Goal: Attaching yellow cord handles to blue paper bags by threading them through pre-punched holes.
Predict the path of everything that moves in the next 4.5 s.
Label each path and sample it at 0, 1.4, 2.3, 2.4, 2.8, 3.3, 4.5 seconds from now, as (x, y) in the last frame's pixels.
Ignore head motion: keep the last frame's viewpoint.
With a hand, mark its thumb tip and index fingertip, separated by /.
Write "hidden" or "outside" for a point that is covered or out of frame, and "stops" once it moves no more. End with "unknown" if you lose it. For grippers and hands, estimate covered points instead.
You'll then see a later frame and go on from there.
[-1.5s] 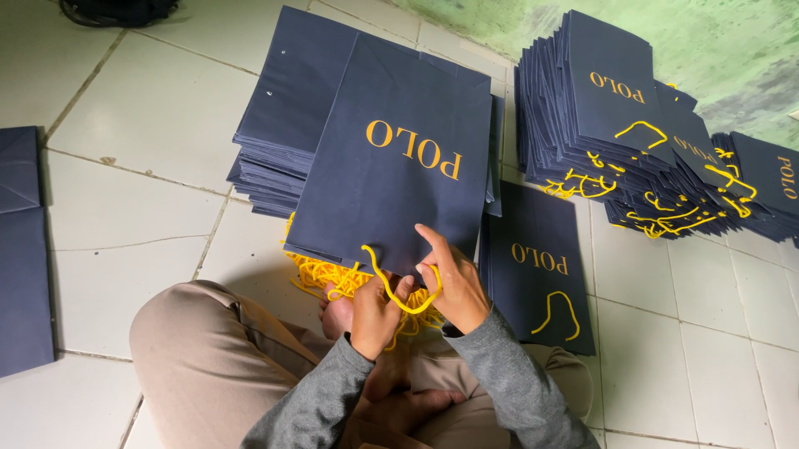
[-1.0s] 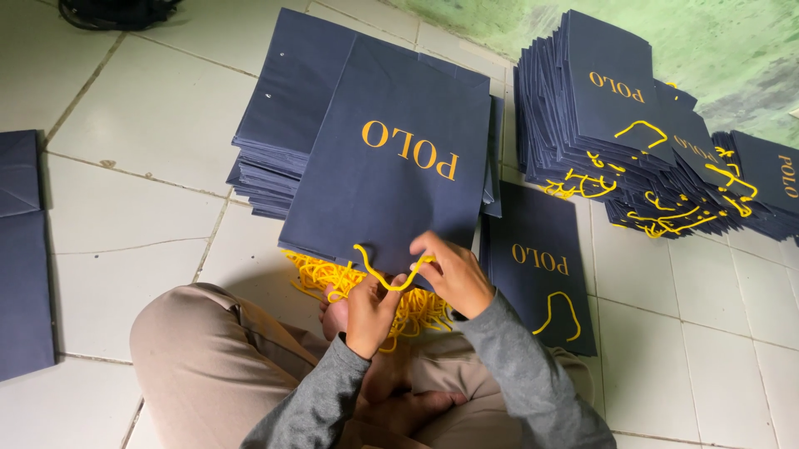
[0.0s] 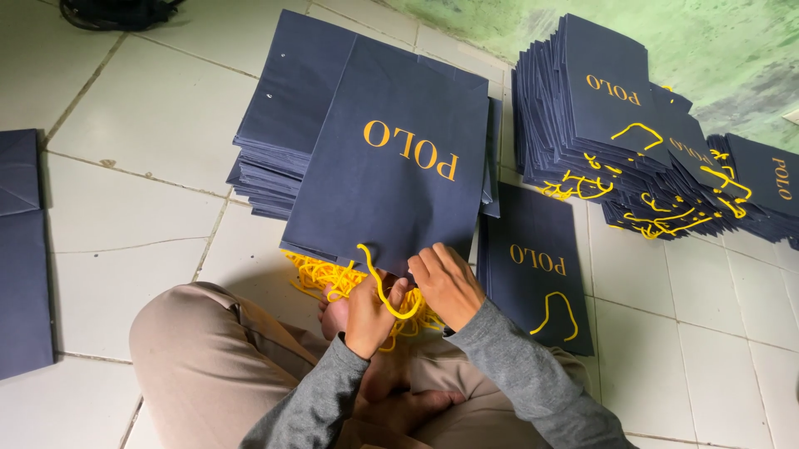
navy POLO paper bag: (393, 157) (388, 158) (389, 134) stops
yellow cord handle: (390, 307) (391, 299) (380, 215) (380, 215) (381, 213) (377, 215) (374, 217)
left hand: (396, 283)/(398, 276) (404, 269)/(396, 253) (404, 309)/(406, 306) (403, 306)/(403, 301) (403, 290)/(418, 282) (389, 281)/(388, 278) (371, 270)/(373, 271)
right hand: (423, 267)/(418, 270) (416, 287)/(416, 241) (429, 295)/(416, 285) (413, 312)/(409, 301) (404, 317)/(400, 318) (395, 273)/(397, 276) (390, 268)/(387, 266)

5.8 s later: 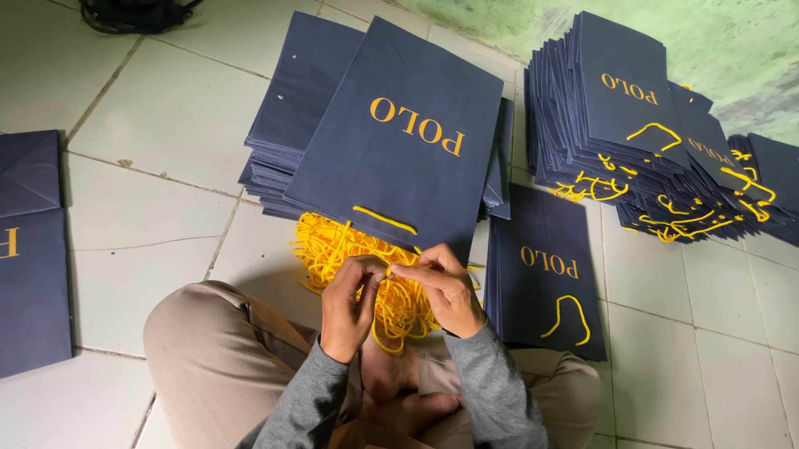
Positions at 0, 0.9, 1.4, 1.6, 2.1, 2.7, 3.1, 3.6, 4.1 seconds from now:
left hand: (379, 270)/(384, 272) (397, 286)/(397, 282) (401, 289)/(400, 281) (399, 289)/(390, 277) (395, 284)/(395, 281) (393, 284)/(395, 284) (409, 296)/(403, 281) (400, 289)/(400, 290) (319, 260)/(323, 238)
right hand: (420, 269)/(395, 268) (409, 273)/(406, 277) (409, 279)/(401, 278) (414, 278)/(405, 278) (404, 287)/(396, 273) (404, 285)/(403, 279) (412, 282)/(407, 281) (413, 275)/(407, 280) (407, 295)/(395, 292)

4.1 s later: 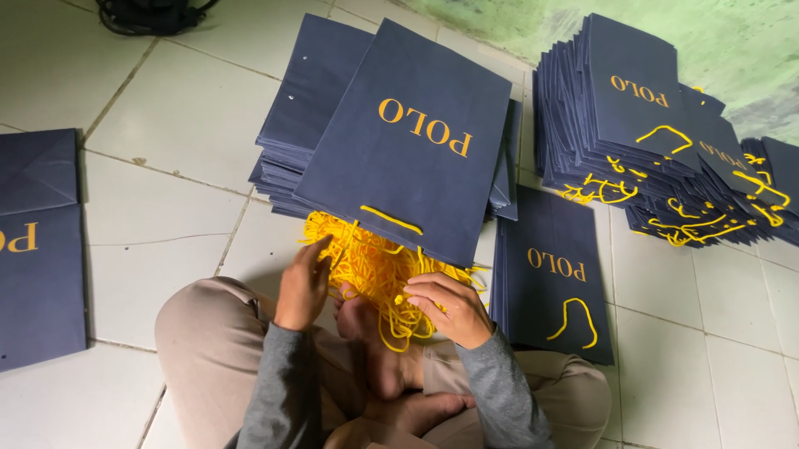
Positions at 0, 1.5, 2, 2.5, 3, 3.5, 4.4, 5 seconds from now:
left hand: (325, 257)/(330, 236) (341, 254)/(342, 249) (342, 257)/(345, 248) (340, 252)/(338, 245) (346, 250)/(344, 245) (331, 247)/(336, 246) (336, 247)/(339, 248) (355, 258)/(352, 255)
right hand: (413, 293)/(401, 290) (349, 244)/(344, 239) (351, 239)/(349, 237) (354, 242)/(347, 238) (357, 239)/(355, 240) (353, 244)/(352, 243) (354, 252)/(350, 237) (361, 249)/(362, 247)

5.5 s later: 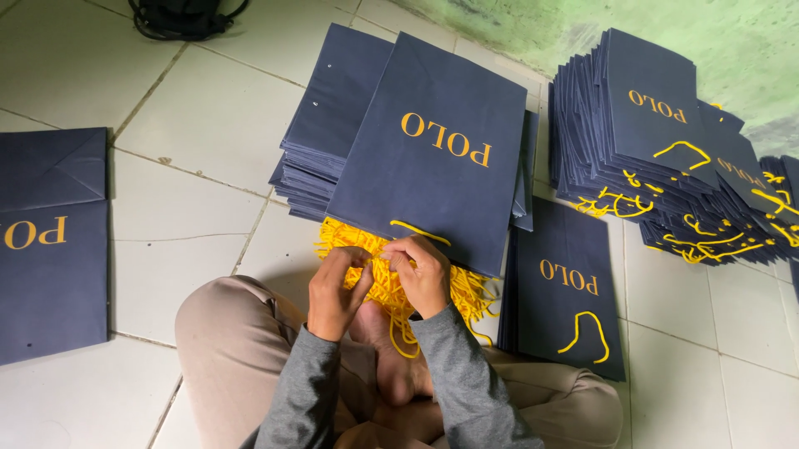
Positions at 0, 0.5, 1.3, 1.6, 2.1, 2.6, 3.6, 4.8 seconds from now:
navy POLO paper bag: (431, 151) (431, 151) (431, 151) (431, 151) (428, 152) (430, 152) (432, 151) (606, 259)
yellow cord handle: (421, 232) (421, 232) (410, 229) (406, 228) (437, 205) (416, 238) (619, 302) (619, 302)
left hand: (367, 263)/(367, 264) (381, 268)/(377, 264) (399, 282)/(388, 261) (403, 271)/(384, 229) (400, 267)/(380, 222) (437, 290)/(430, 247) (331, 244)/(332, 236) (521, 311)/(517, 269)
right hand: (386, 247)/(383, 249) (388, 257)/(377, 256) (414, 250)/(397, 242) (404, 230)/(403, 220) (460, 210)/(455, 208) (447, 247)/(444, 242) (504, 279)/(504, 266) (639, 355)/(655, 344)

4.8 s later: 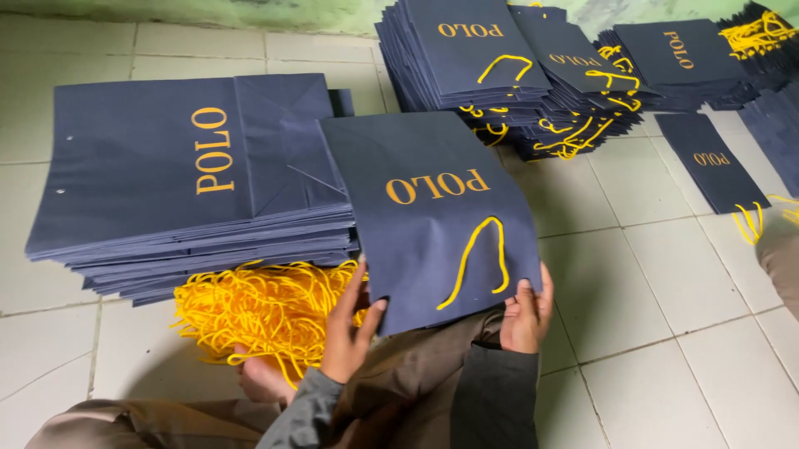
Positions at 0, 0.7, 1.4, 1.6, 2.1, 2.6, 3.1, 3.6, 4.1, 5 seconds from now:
navy POLO paper bag: (439, 215) (461, 225) stops
navy POLO paper bag: (194, 162) (194, 162) (194, 162) (194, 162) (194, 162) (219, 149) (200, 161) (213, 192) (256, 173) (236, 163)
left hand: (382, 304)/(364, 262) (420, 303)/(412, 276) (428, 305)/(408, 278) (398, 297)/(384, 272) (212, 241)/(196, 212) (52, 263)/(76, 214) (79, 276)/(76, 255) (227, 333)/(221, 320) (172, 311)/(137, 287) (267, 333)/(266, 330)
right hand: (525, 282)/(540, 262) (525, 283)/(543, 279) (512, 273)/(529, 262) (503, 273)/(505, 261) (345, 257)/(333, 239) (203, 228)/(200, 196) (223, 231)/(203, 209) (257, 259)/(225, 268) (354, 236)/(354, 213) (358, 292)/(352, 280)

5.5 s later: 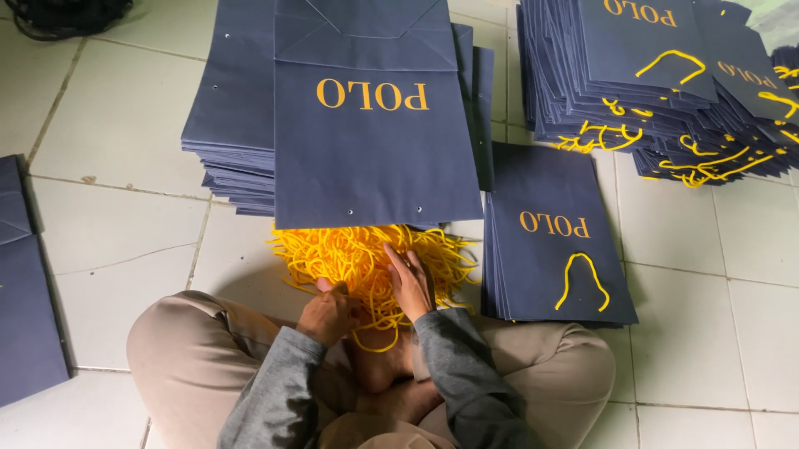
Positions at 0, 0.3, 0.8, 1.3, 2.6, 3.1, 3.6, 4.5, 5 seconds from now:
navy POLO paper bag: (372, 110) (372, 110) (372, 110) (372, 110) (372, 110) (370, 106) (380, 157) (377, 166) (376, 178)
yellow cord handle: hidden hidden (381, 299) (377, 280) (403, 306) (389, 289) (394, 308) (386, 311) (347, 294)
left hand: (366, 320)/(354, 299) (367, 321)/(359, 305) (373, 272)/(382, 293) (291, 248)/(301, 240) (352, 257)/(359, 238) (350, 266)/(359, 249) (363, 291)/(374, 294) (341, 291)/(341, 316) (353, 303)/(354, 296)
right hand: (393, 265)/(386, 241) (394, 267)/(393, 260) (386, 312)/(384, 307) (443, 294)/(439, 292) (424, 282)/(416, 270) (404, 225)/(402, 211) (405, 293)/(402, 283) (390, 310)/(383, 300) (351, 288)/(342, 287)

